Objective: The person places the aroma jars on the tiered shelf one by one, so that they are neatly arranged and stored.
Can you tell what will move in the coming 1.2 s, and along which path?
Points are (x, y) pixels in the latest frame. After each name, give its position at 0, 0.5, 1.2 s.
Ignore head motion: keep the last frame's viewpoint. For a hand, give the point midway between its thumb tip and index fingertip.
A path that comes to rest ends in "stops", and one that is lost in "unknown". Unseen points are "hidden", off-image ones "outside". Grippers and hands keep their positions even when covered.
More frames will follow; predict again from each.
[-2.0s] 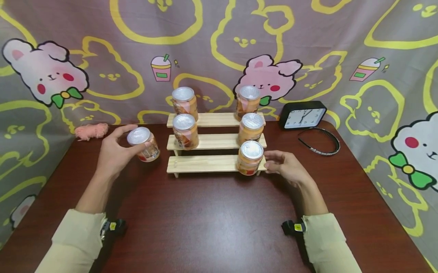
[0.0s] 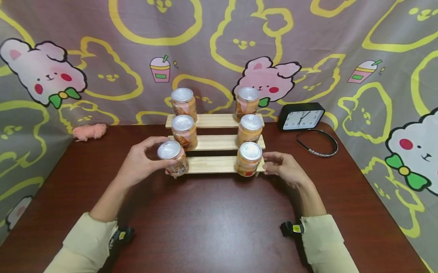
orange aroma jar with silver lid: (173, 159) (181, 160) (186, 161)
left hand: (172, 151) (180, 154) (186, 155)

